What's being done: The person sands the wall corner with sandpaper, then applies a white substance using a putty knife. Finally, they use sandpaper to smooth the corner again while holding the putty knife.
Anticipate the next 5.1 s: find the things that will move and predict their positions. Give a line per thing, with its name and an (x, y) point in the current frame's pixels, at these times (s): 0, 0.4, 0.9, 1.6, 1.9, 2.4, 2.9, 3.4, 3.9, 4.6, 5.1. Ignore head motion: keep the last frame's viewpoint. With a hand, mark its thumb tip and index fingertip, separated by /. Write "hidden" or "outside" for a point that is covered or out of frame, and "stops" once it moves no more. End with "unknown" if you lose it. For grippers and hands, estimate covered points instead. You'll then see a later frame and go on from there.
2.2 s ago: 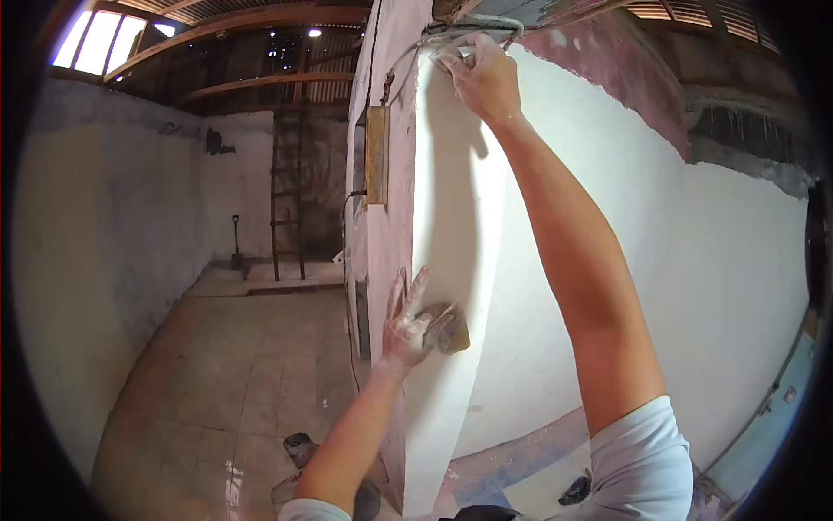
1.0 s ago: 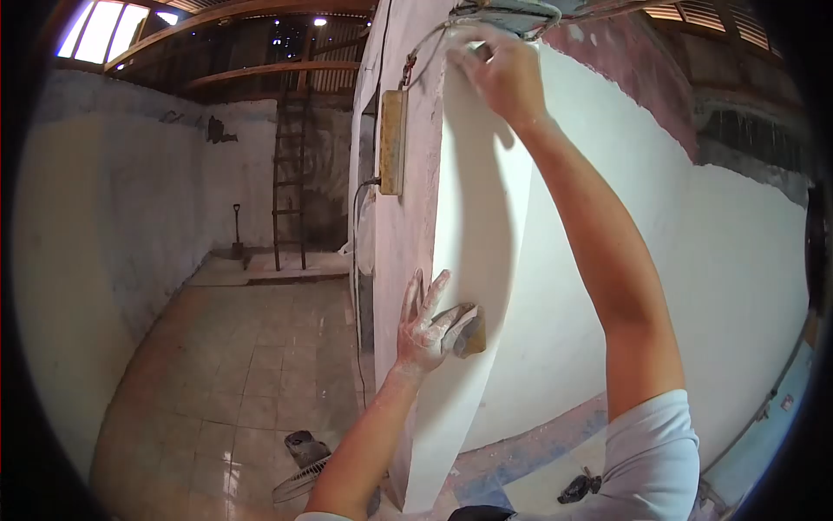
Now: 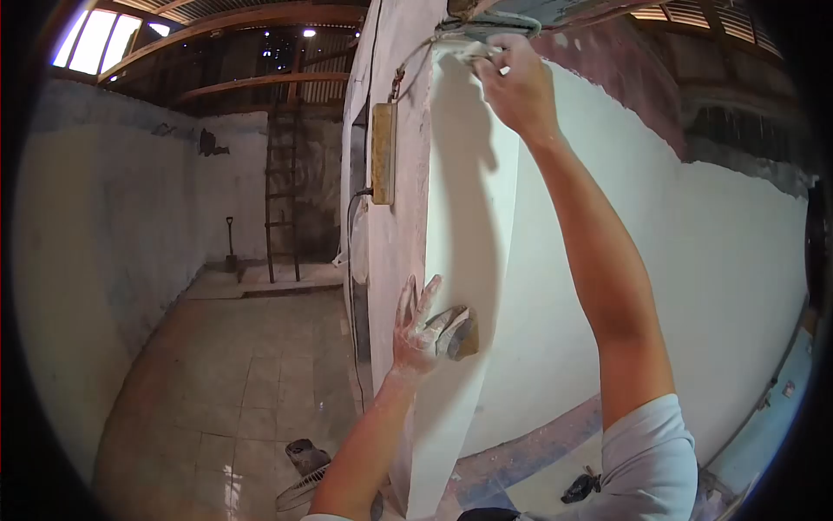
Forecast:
small putty knife: (492, 61) (479, 63) (439, 77) (466, 62) (463, 53) (461, 53) (477, 64) (479, 63) (470, 54) (448, 63) (448, 58)
right hand: (477, 60)/(487, 48) (478, 72)/(470, 51) (448, 98)/(443, 71) (465, 81)/(467, 62) (463, 72)/(461, 72) (462, 76)/(459, 74) (479, 81)/(474, 71) (474, 81)/(473, 80) (466, 74)/(459, 77) (448, 89)/(444, 91) (448, 82)/(443, 85)

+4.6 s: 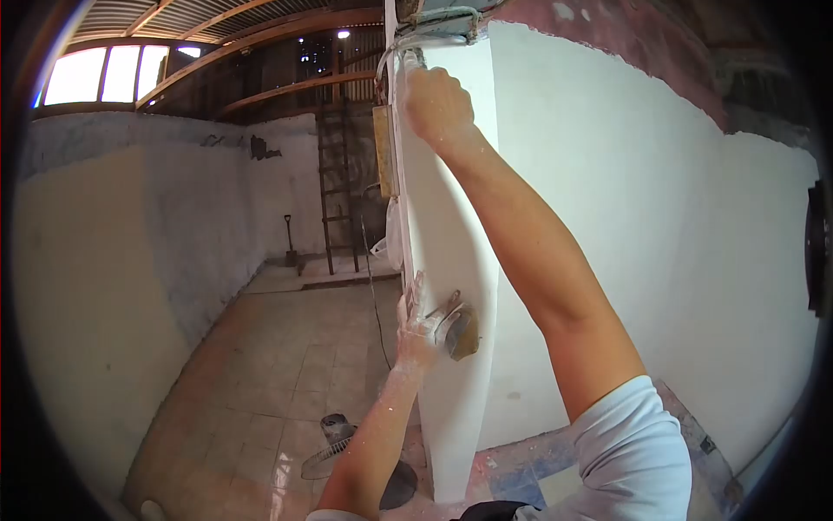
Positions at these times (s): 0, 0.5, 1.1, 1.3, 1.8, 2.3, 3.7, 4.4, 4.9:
yellow and grey sandpaper: (461, 333) (461, 335) (455, 339) (454, 340) (420, 329) (413, 138) (453, 82) (459, 67) (463, 76)
small putty knife: (414, 63) (413, 57) (423, 69) (422, 73) (308, 185) (540, 219) (498, 259) (492, 263) (490, 265)
left hand: (453, 318)/(456, 298) (453, 319)/(458, 301) (453, 329)/(452, 310) (454, 330)/(456, 316) (414, 323)/(419, 304) (427, 157)/(447, 119) (438, 97)/(449, 79) (442, 61)/(460, 45) (459, 97)/(463, 60)
right hand: (417, 87)/(418, 88) (417, 80)/(417, 83) (416, 73)/(426, 55) (412, 73)/(418, 58) (325, 215)/(311, 177) (532, 240)/(540, 210) (487, 272)/(501, 248) (482, 275)/(502, 249) (480, 277)/(499, 251)

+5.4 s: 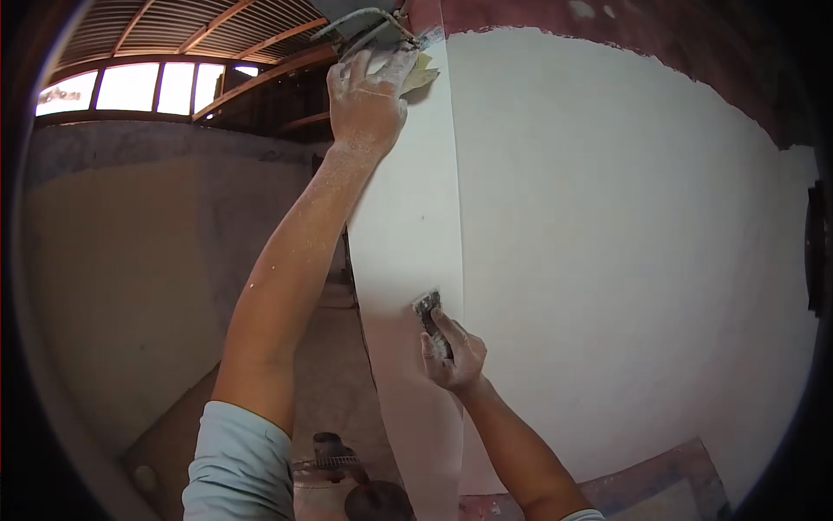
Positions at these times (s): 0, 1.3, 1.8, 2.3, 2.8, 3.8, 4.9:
yellow and grey sandpaper: (409, 74) (371, 93) (380, 69) (378, 77) (372, 88) (379, 89) (304, 229)
small putty knife: (433, 323) (434, 322) (436, 323) (434, 323) (434, 323) (435, 325) (442, 303)
left hand: (388, 99)/(399, 53) (355, 112)/(360, 75) (365, 91)/(365, 60) (358, 86)/(372, 51) (352, 104)/(367, 67) (369, 101)/(384, 64) (305, 220)/(324, 215)

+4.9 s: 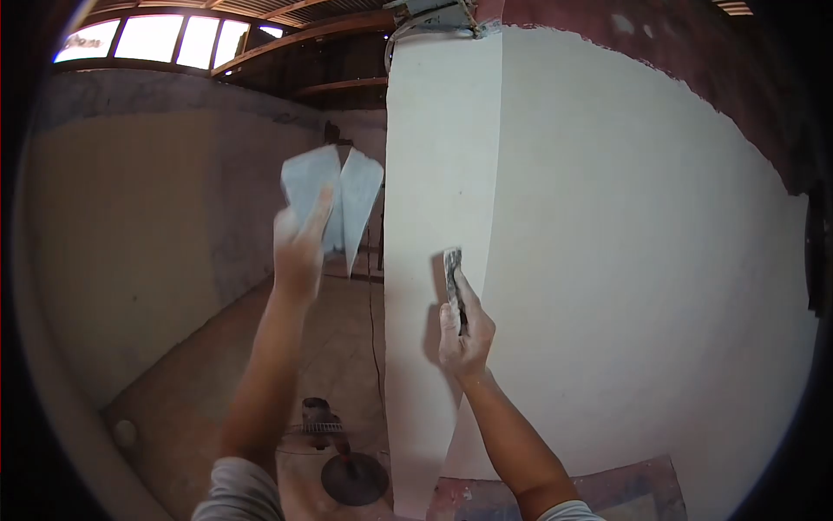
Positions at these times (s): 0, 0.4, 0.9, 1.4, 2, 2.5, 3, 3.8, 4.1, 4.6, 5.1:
yellow and grey sandpaper: (333, 202) (362, 313) (398, 298) (416, 239) (415, 99) (385, 89) (401, 103) (382, 112) (380, 112) (387, 70) (387, 91)
small putty knife: (454, 287) (425, 321) (387, 363) (388, 296) (322, 337) (331, 306) (363, 303) (367, 308) stops
left hand: (337, 194)/(353, 190) (353, 317)/(374, 313) (395, 310)/(396, 300) (416, 264)/(420, 282) (329, 316)/(350, 327) (355, 315)/(353, 294) (403, 320)/(374, 282) (405, 321)/(374, 285) stops
right hand: (444, 304)/(455, 274) (372, 367)/(363, 316) (401, 314)/(406, 293) (431, 255)/(431, 212) (434, 131)/(414, 76) (384, 113)/(377, 69) (389, 127)/(385, 85) (368, 128)/(364, 88) (369, 131)/(362, 94) (378, 89)/(377, 61) (382, 108)/(377, 79)

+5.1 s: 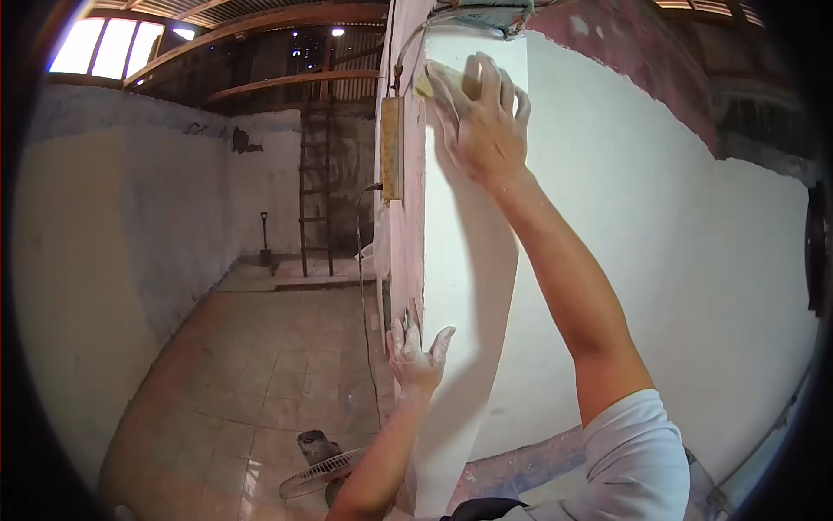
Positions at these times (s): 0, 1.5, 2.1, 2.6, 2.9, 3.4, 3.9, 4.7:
yellow and grey sandpaper: (446, 82) (483, 144) (478, 143) (475, 142) (475, 141) stops
small putty knife: (409, 323) (393, 127) (387, 114) (393, 96) (392, 90) (387, 129) (385, 128) (397, 148)
left hand: (451, 330)/(408, 302) (413, 110)/(406, 97) (409, 99)/(404, 89) (410, 83)/(401, 72) (411, 78)/(406, 72) (405, 115)/(399, 105) (400, 117)/(399, 110) (404, 135)/(404, 128)
right hand: (439, 101)/(433, 67) (476, 181)/(466, 137) (481, 182)/(466, 136) (477, 174)/(465, 137) (472, 170)/(466, 136) (475, 173)/(469, 138) (475, 170)/(467, 140) (470, 166)/(461, 138)

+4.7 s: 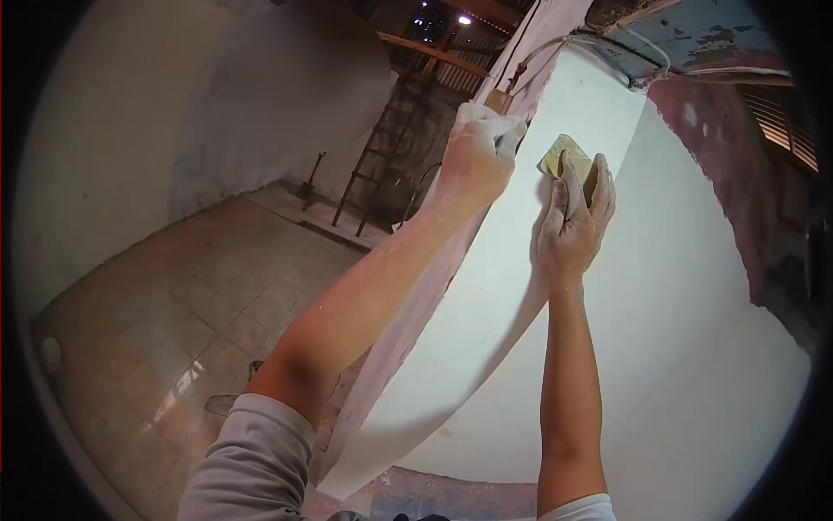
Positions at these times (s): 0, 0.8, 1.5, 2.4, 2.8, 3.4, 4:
yellow and grey sandpaper: (570, 163) (571, 165) (577, 97) (570, 97) (564, 80) (579, 78) (577, 100)
small putty knife: (505, 135) (527, 82) (420, 208) (345, 355) (367, 371) (360, 366) (414, 340)
left hand: (518, 127)/(519, 122) (547, 80)/(543, 73) (436, 200)/(440, 193) (343, 343)/(352, 332) (371, 360)/(381, 351) (364, 361)/(374, 351) (439, 355)/(415, 317)
right hand: (561, 186)/(565, 157) (562, 189)/(569, 160) (557, 108)/(560, 73) (563, 116)/(561, 75) (560, 92)/(548, 57) (569, 94)/(560, 53) (565, 119)/(561, 79)

